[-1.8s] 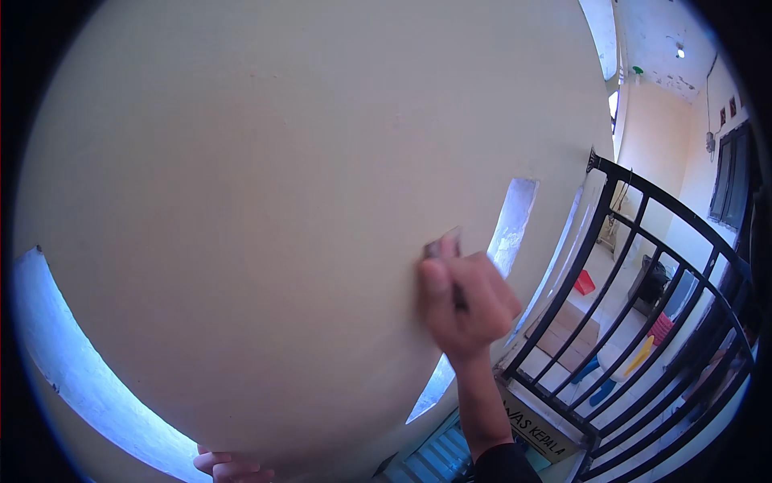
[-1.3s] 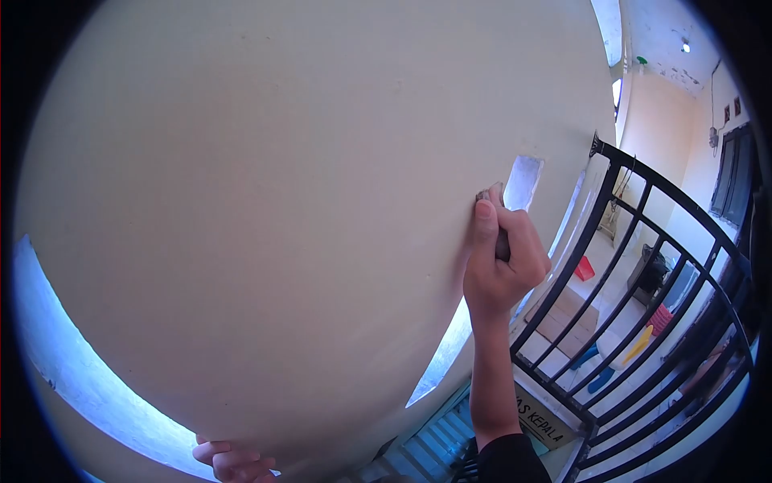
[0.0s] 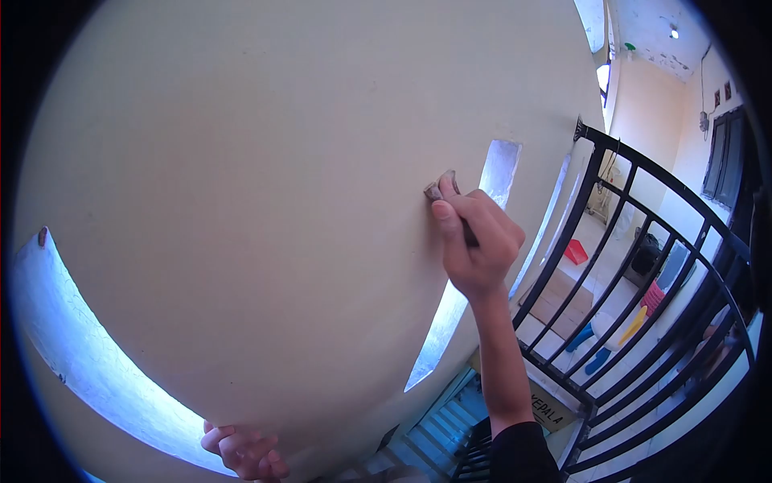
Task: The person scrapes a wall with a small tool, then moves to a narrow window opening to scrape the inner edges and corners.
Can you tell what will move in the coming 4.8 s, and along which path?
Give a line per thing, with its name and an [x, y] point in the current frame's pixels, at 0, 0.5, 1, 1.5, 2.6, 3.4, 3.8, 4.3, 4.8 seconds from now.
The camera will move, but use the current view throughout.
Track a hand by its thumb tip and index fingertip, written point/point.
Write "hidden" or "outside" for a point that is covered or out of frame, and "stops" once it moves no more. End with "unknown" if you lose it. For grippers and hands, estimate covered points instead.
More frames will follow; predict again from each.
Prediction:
small folded piece of sandpaper: [450, 203] [415, 222] [380, 268] [498, 207] [530, 228] [528, 228] [532, 230] [532, 241] [531, 247]
right hand: [433, 205]/[436, 194] [410, 227]/[417, 215] [385, 270]/[392, 259] [572, 208]/[494, 204] [565, 222]/[540, 187] [563, 222]/[530, 186] [568, 224]/[531, 187] [560, 225]/[529, 188] [558, 225]/[526, 189]

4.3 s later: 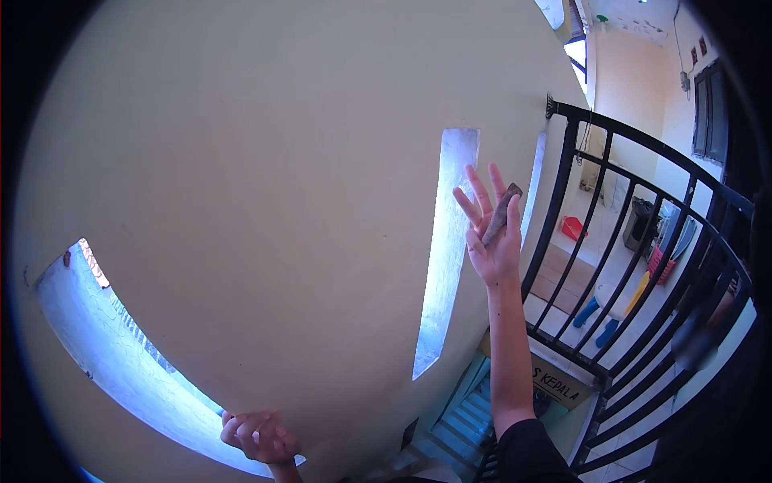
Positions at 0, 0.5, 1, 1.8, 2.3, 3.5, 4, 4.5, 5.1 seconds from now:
small folded piece of sandpaper: [501, 215] [500, 220] [484, 227] [486, 237] [485, 238] [491, 237] [491, 238] [482, 255] [447, 265]
left hand: [277, 427]/[273, 421] [277, 426]/[273, 420] [277, 424]/[259, 418] [273, 419]/[246, 415] [273, 422]/[252, 419] [256, 427]/[231, 426] [257, 426]/[228, 417] stops
right hand: [523, 195]/[492, 167] [522, 196]/[489, 168] [463, 227]/[460, 226] [523, 229]/[480, 246] [515, 226]/[480, 245] [525, 234]/[484, 245] [529, 235]/[485, 246] [535, 256]/[454, 208] [498, 267]/[426, 206]

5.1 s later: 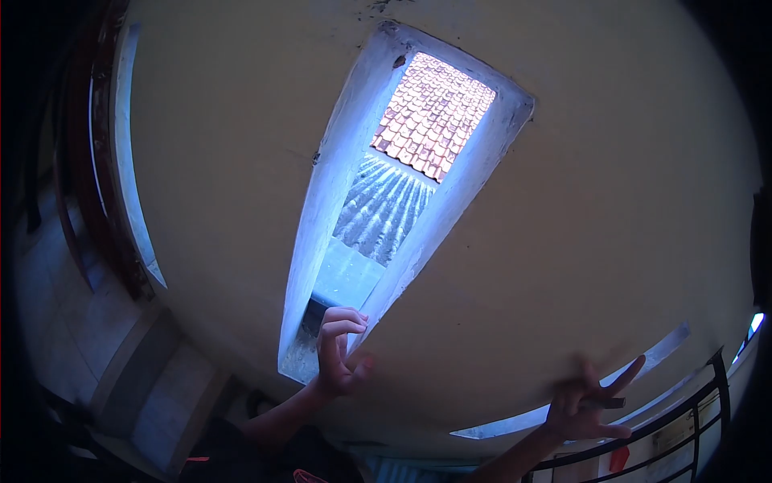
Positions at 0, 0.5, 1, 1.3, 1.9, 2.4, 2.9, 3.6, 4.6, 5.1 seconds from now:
small folded piece of sandpaper: [609, 402] [605, 404] [574, 427] [534, 456] [508, 456] [500, 449] [503, 476] [486, 472] [488, 469] [488, 466]
left hand: [374, 357]/[359, 328] [375, 357]/[360, 329] [378, 348]/[357, 326] [357, 341]/[341, 321] [381, 349]/[361, 326] [368, 346]/[351, 319] [369, 348]/[350, 320] [374, 350]/[354, 328] [374, 352]/[355, 323] [380, 355]/[357, 327]
right hand: [630, 433]/[636, 353] [626, 433]/[638, 356] [571, 434]/[554, 431] [557, 474]/[521, 464] [534, 472]/[521, 423] [524, 461]/[513, 416] outside/[525, 451] outside/[506, 444] [514, 475]/[506, 439] unknown

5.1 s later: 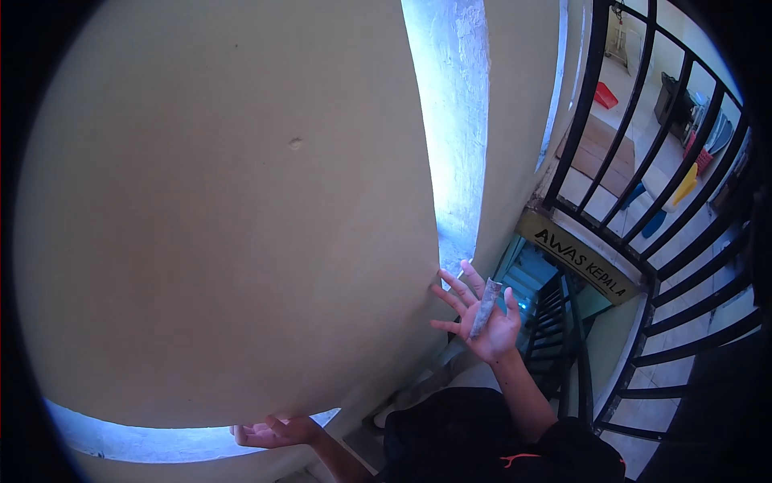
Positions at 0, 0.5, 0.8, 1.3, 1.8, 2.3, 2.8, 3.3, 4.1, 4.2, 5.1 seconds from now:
small folded piece of sandpaper: [488, 311] [483, 311] [482, 312] [474, 318] [456, 317] [461, 257] [423, 148] [256, 230] [307, 195] [321, 182] [318, 225]
left hand: [270, 402]/[243, 408] [268, 405]/[244, 405] [268, 409]/[243, 406] [264, 411]/[247, 406] [261, 413]/[246, 410] [257, 416]/[241, 409] [257, 417]/[241, 411] [257, 414]/[243, 410] stops

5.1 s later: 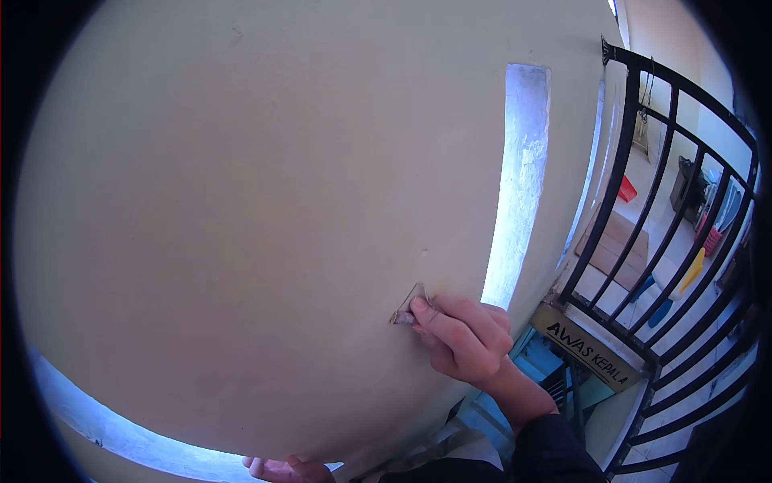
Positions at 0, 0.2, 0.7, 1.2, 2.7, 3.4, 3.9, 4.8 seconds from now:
small folded piece of sandpaper: [409, 308] [429, 231] [441, 287] [425, 394] [452, 351] [457, 196] [439, 304] [424, 328]
right hand: [416, 310]/[420, 301] [429, 253]/[437, 231] [433, 303]/[445, 285] [426, 407]/[428, 399] [461, 355]/[458, 343] [460, 226]/[471, 169] [439, 321]/[445, 283] [431, 333]/[435, 319]

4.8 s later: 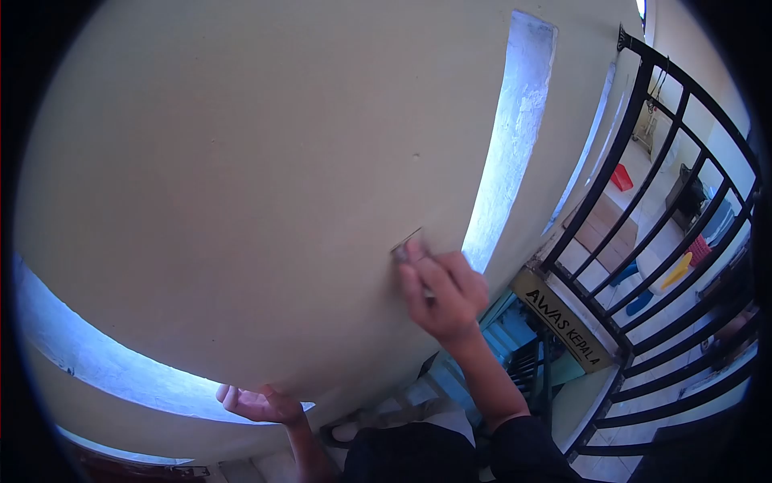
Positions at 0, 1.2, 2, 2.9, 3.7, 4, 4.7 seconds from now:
small folded piece of sandpaper: [408, 250] [454, 375] [495, 384] [502, 404] [494, 121] [265, 138] outside
left hand: [255, 380]/[236, 376] [255, 394]/[224, 384] [203, 372]/[188, 330] [217, 362]/[210, 311] [236, 378]/[214, 306] [236, 373]/[210, 304] [238, 380]/[211, 306]
right hand: [414, 257]/[420, 242] [447, 372]/[449, 373] [490, 376]/[491, 380] [496, 397]/[496, 401] [463, 120]/[464, 70] [317, 170]/[252, 128] outside

